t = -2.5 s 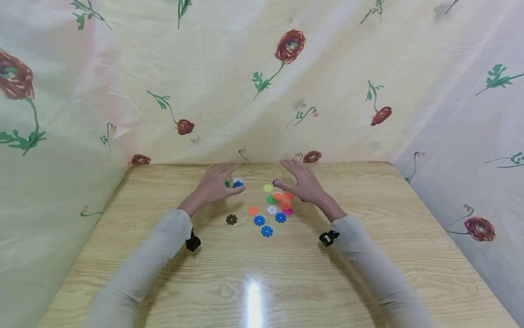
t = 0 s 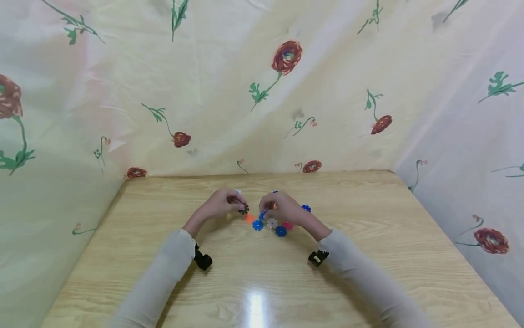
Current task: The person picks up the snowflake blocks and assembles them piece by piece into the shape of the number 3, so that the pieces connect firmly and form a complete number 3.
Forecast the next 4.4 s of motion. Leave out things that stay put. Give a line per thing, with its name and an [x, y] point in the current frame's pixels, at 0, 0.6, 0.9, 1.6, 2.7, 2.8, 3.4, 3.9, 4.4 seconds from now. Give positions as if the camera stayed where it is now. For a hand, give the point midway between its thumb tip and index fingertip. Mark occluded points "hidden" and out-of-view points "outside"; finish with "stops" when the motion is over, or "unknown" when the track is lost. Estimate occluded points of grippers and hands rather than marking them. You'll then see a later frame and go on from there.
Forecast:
brown snowflake block: [244, 209] [252, 184] [254, 184] [259, 187] [257, 186] [257, 187] [250, 183] stops
blue snowflake block: [263, 215] [265, 184] [264, 183] [268, 183] [265, 184] [265, 185] [258, 180] stops
left hand: [253, 206] [259, 183] [261, 183] [265, 186] [264, 185] [265, 185] [258, 182] stops
right hand: [271, 216] [275, 184] [275, 183] [275, 183] [273, 184] [273, 184] [276, 203] [290, 230] [288, 232]

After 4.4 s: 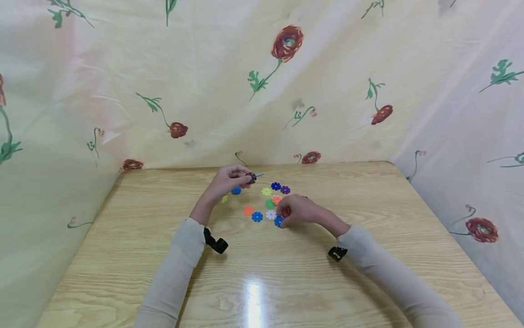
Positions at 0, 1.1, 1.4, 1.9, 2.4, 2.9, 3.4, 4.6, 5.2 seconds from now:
blue snowflake block: [279, 221] [275, 185] [271, 174] [269, 174] [269, 173] [269, 172] [268, 173] [265, 172] [261, 180]
left hand: [260, 176] [259, 176] [259, 176] [258, 175] [259, 176] [259, 175] [262, 177] [265, 176] [269, 182]
right hand: [288, 223] [282, 185] [280, 172] [279, 172] [278, 171] [278, 171] [276, 171] [274, 170] [271, 178]

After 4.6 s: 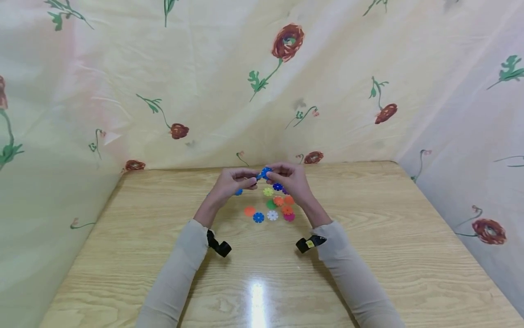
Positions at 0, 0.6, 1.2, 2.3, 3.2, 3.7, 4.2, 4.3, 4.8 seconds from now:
blue snowflake block: [266, 173] [262, 182] [260, 187] [256, 185] [255, 181] [255, 178] [256, 176] stops
white snowflake block: [273, 215] [273, 215] [273, 215] [272, 216] [270, 188] [269, 182] [267, 178] stops
right hand: [275, 171] [272, 179] [274, 183] [279, 217] [278, 187] [276, 181] [275, 178] stops

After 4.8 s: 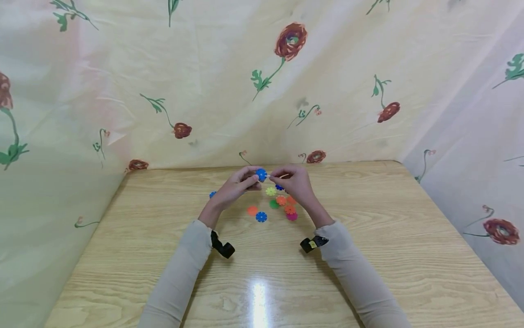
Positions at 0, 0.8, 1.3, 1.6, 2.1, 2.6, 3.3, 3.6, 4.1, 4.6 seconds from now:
blue snowflake block: [261, 175] [263, 174] [260, 175] [256, 171] stops
white snowflake block: [269, 177] [270, 174] [267, 175] [264, 173] [259, 173] stops
blue snowflake block: [261, 217] [261, 217] [261, 217] [261, 217] [261, 217] [261, 217] [263, 213] [265, 201] [271, 181] [270, 178]
right hand: [279, 176] [279, 173] [277, 175] [276, 175] [273, 200] [271, 217] [270, 215] [273, 200] [279, 181] [279, 175]

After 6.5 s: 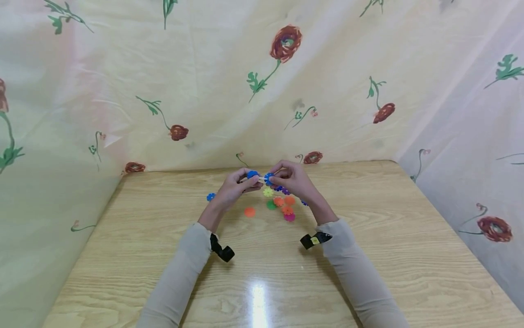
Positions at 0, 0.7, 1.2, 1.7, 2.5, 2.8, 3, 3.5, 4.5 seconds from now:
brown snowflake block: hidden [247, 195] [243, 198] [240, 196] [231, 194] [229, 195] [229, 195] [230, 197] [239, 198]
blue snowflake block: [253, 175] [253, 175] [249, 178] [245, 177] [236, 174] [236, 174] [237, 175] stops
blue snowflake block: [269, 179] [269, 174] [266, 176] [262, 175] [254, 172] [254, 174] [255, 175] [256, 179] [256, 172]
orange snowflake block: [250, 212] [250, 212] [250, 212] [250, 212] [250, 212] [250, 212] [249, 212] [252, 214] [267, 179]
right hand: [278, 176] [278, 171] [275, 172] [274, 173] [263, 208] [259, 212] [257, 214] [260, 216] [275, 178]

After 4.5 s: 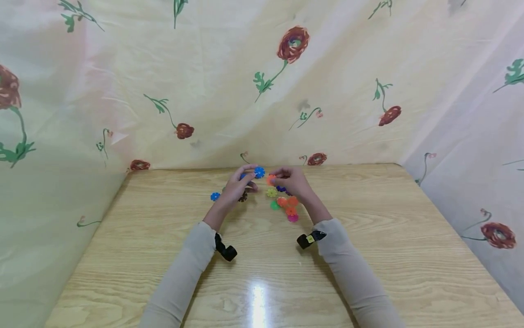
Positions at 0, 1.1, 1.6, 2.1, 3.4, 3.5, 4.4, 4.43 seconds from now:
blue snowflake block: [243, 177] [248, 183] [248, 186] [249, 187] [243, 189] [242, 189] hidden hidden
blue snowflake block: [260, 172] [259, 172] [256, 174] [257, 174] [248, 171] stops
orange snowflake block: [271, 179] [268, 173] [265, 174] [264, 174] [260, 174] stops
right hand: [278, 178] [274, 172] [271, 174] [271, 174] [275, 174] [278, 179] [298, 210] [298, 210]

